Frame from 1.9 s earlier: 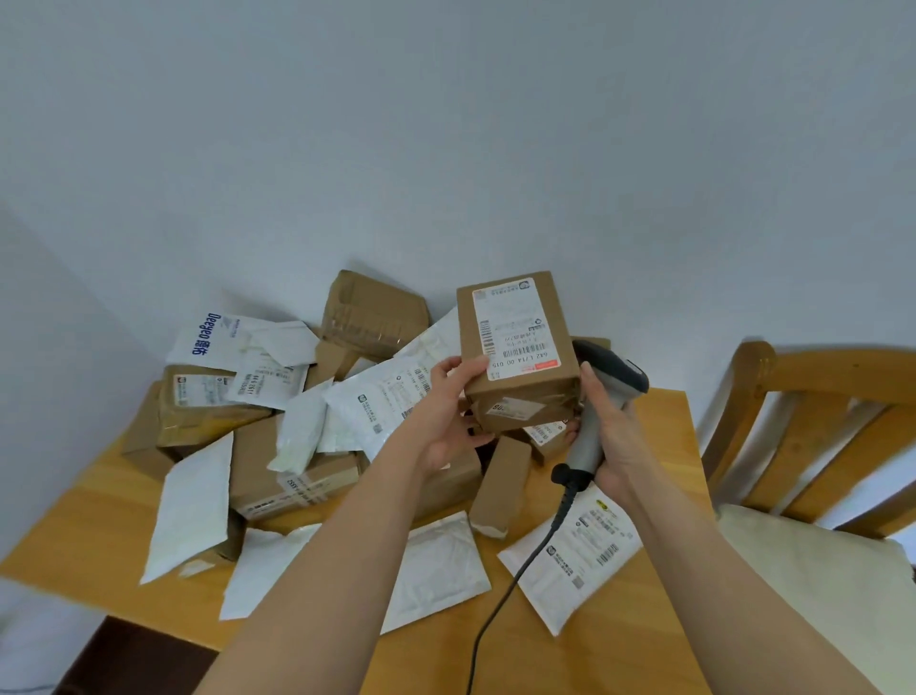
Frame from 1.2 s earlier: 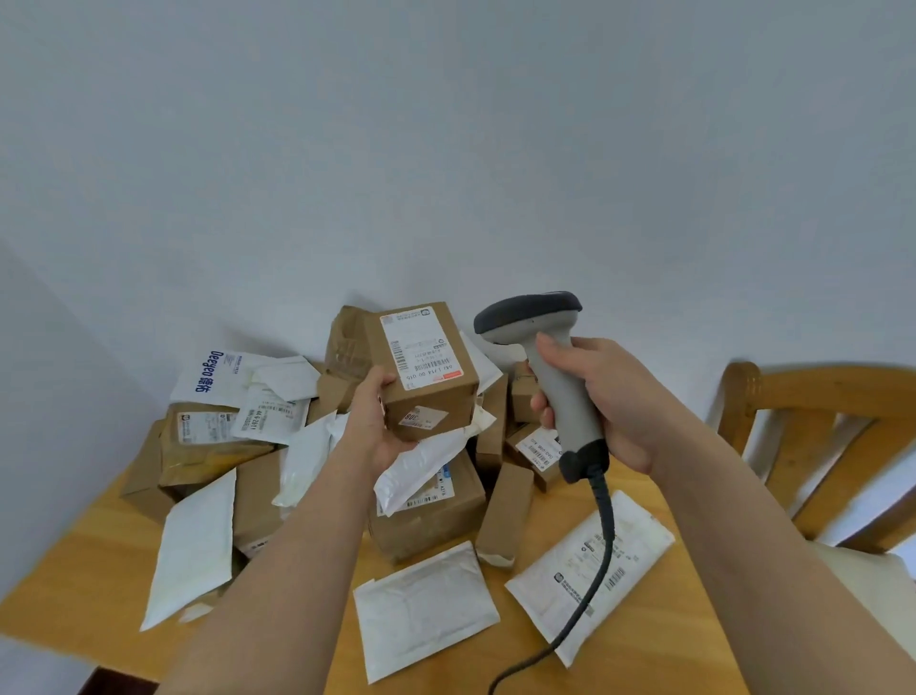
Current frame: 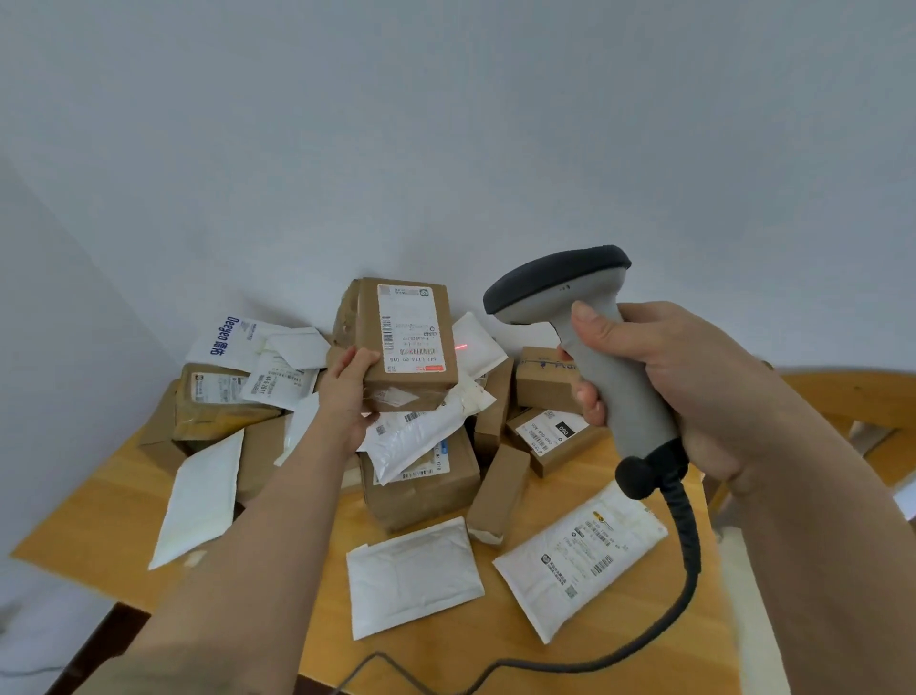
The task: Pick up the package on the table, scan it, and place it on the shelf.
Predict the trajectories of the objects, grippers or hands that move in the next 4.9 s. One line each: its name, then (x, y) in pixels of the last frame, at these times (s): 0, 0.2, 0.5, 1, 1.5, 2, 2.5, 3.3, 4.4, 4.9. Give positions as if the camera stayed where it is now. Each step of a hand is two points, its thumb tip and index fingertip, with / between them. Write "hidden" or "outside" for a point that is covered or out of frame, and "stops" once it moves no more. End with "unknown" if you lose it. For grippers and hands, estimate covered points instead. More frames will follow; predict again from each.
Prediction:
handheld barcode scanner: (594, 344) (632, 370) (590, 473) hidden hidden hidden hidden hidden hidden outside
brown cardboard box with white and red label: (405, 341) (405, 391) (338, 508) outside hidden hidden hidden hidden hidden hidden
left hand: (380, 356)/(374, 352) (365, 389)/(370, 397) (276, 499)/(279, 512) outside unknown
right hand: (557, 309)/(550, 343) (611, 364)/(569, 376) (582, 503)/(518, 493) unknown

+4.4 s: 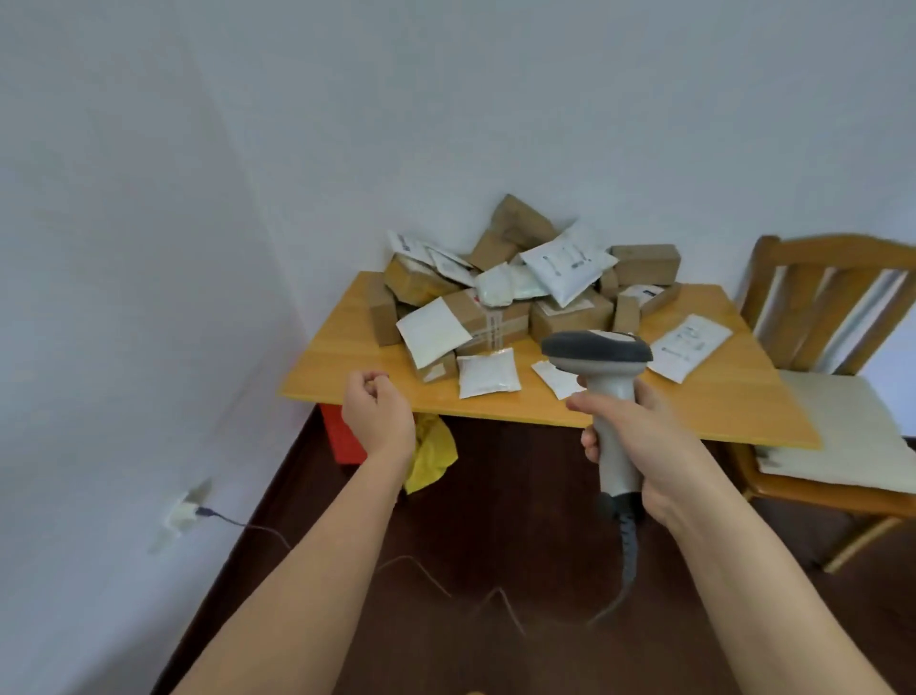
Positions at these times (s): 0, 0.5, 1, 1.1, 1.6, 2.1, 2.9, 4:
handheld barcode scanner: (607, 394) (657, 282) (696, 234) (698, 231) (707, 236) (721, 265) (685, 299) (658, 261)
white padded mailer with barcode label: (567, 267) (567, 267) (560, 271) (560, 274) (622, 272) (656, 328) (628, 343) (569, 328)
left hand: (373, 387)/(386, 377) (495, 288)/(502, 285) (555, 267)/(539, 282) (556, 270)/(541, 284) (607, 262)/(606, 266) (645, 315)/(639, 320) (605, 332)/(570, 317) (579, 319)/(556, 318)
right hand: (564, 395)/(574, 383) (628, 278)/(634, 277) (677, 230)/(680, 231) (678, 229)/(680, 229) (688, 235)/(692, 233) (706, 265)/(708, 265) (669, 303)/(674, 300) (652, 251)/(643, 264)

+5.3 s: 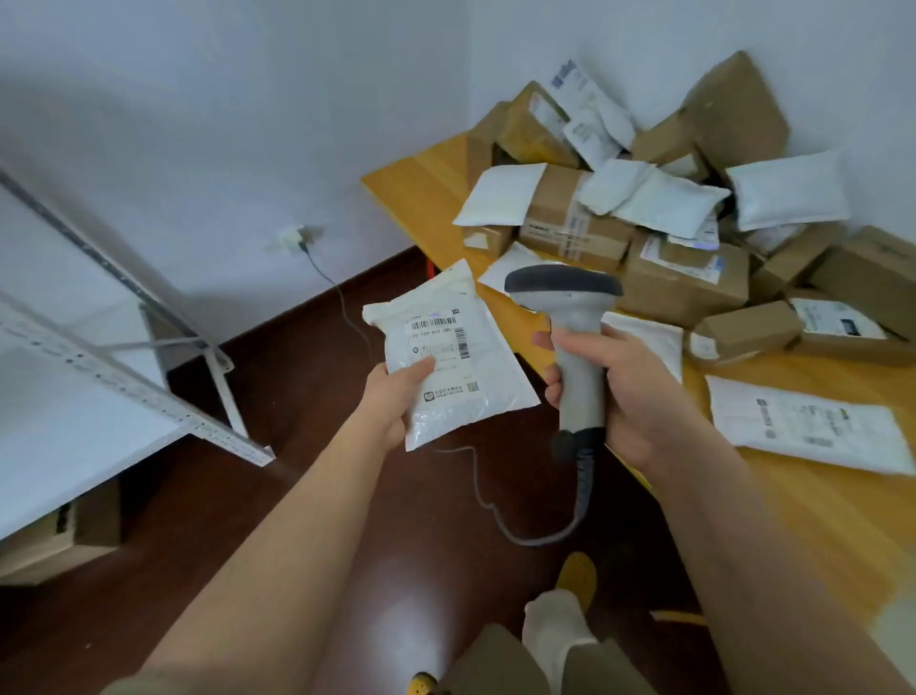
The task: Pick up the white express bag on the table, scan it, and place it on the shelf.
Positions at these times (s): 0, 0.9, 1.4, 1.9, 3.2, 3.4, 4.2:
handheld barcode scanner: (572, 337) outside (75, 446) (139, 441) (562, 314) (632, 311) (748, 328)
white padded mailer with barcode label: (448, 355) outside (40, 452) (114, 418) hidden hidden hidden
flat white mailer with yellow logo: (651, 341) (651, 341) (651, 341) (651, 341) (651, 341) (651, 341) (614, 350)
left hand: (436, 368)/(426, 364) outside unknown
right hand: (544, 336)/(539, 326) outside (51, 458)/(76, 440) (121, 452)/(139, 435) (533, 299)/(568, 301) (602, 296)/(634, 300) (720, 326)/(733, 322)

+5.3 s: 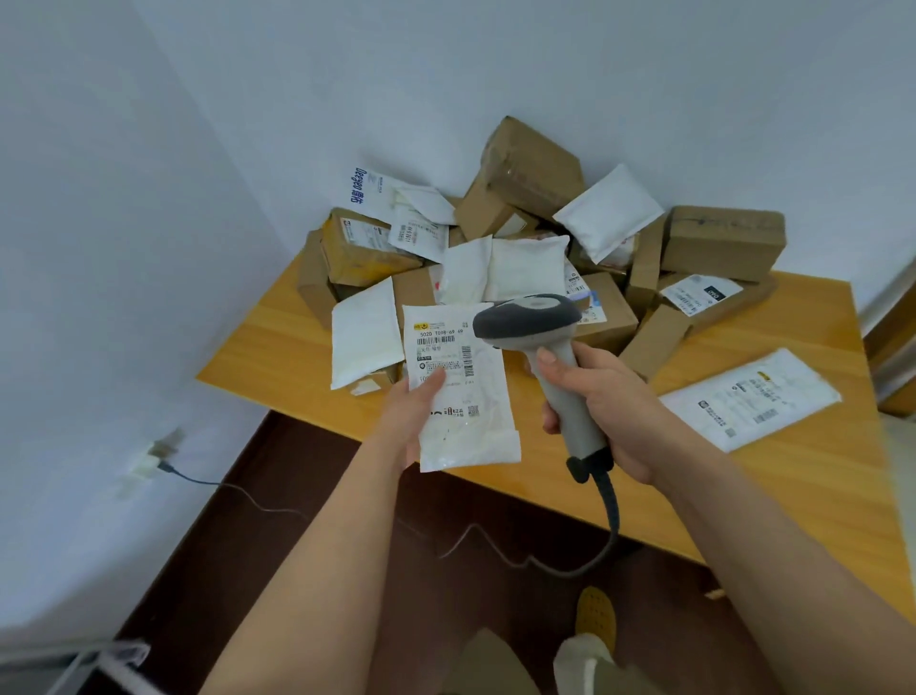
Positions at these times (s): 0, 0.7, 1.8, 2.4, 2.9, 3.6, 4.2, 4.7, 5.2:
handheld barcode scanner: (550, 361) (585, 402) outside hidden outside outside outside outside outside
flat white mailer with yellow logo: (459, 384) (446, 396) outside outside outside outside outside outside hidden
left hand: (445, 372)/(451, 372) (434, 395)/(433, 379) outside outside outside outside outside outside (457, 649)/(474, 628)
right hand: (528, 348)/(517, 356) (559, 369)/(538, 385) outside unknown

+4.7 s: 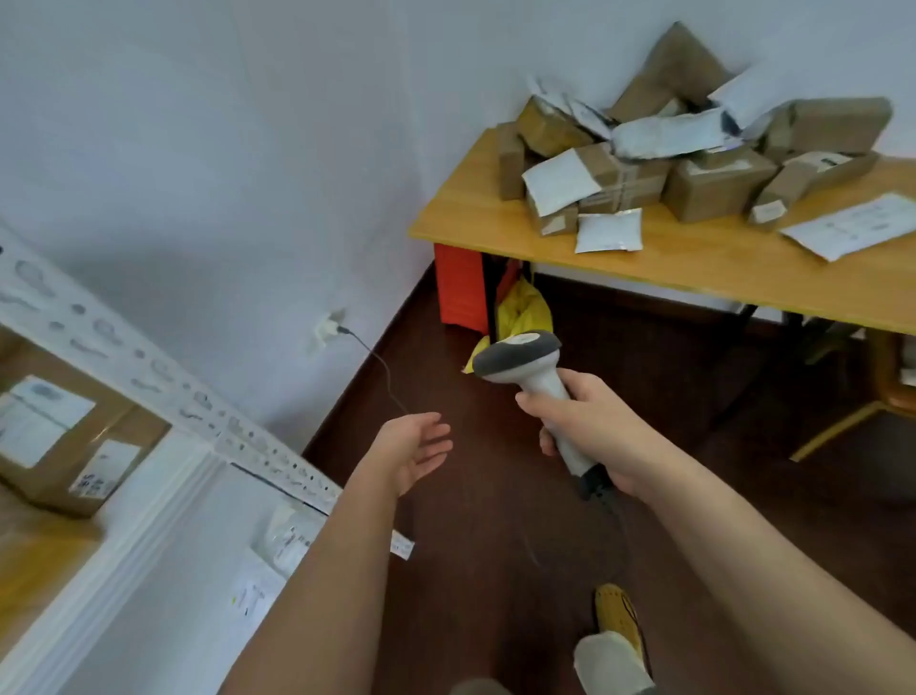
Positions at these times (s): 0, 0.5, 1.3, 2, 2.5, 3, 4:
handheld barcode scanner: (537, 390) outside outside outside outside outside outside
long white mailer with yellow logo: (852, 226) (852, 226) (852, 226) (880, 235) (840, 144) (746, 126) (747, 124)
left hand: (439, 421)/(444, 420) (741, 243)/(741, 247) (840, 201)/(830, 210) (876, 237)/(855, 233) (848, 141)/(830, 144) (774, 134)/(752, 127) (780, 130)/(754, 125)
right hand: (516, 397)/(516, 400) outside outside outside outside outside outside

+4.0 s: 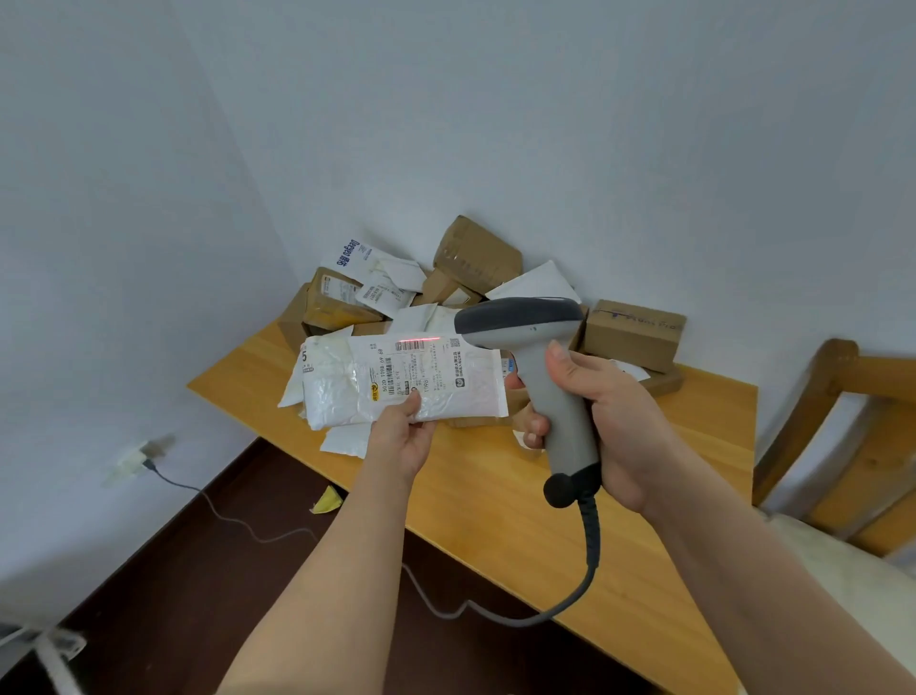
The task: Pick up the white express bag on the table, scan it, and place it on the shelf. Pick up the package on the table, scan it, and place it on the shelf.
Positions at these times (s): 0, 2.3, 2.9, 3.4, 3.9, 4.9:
handheld barcode scanner: (541, 373) outside outside outside outside (431, 397)
long white mailer with yellow logo: (404, 378) outside outside outside outside hidden
left hand: (424, 398)/(411, 381) outside outside outside outside (380, 382)/(385, 386)
right hand: (534, 343)/(506, 366) outside outside outside outside (409, 386)/(422, 392)

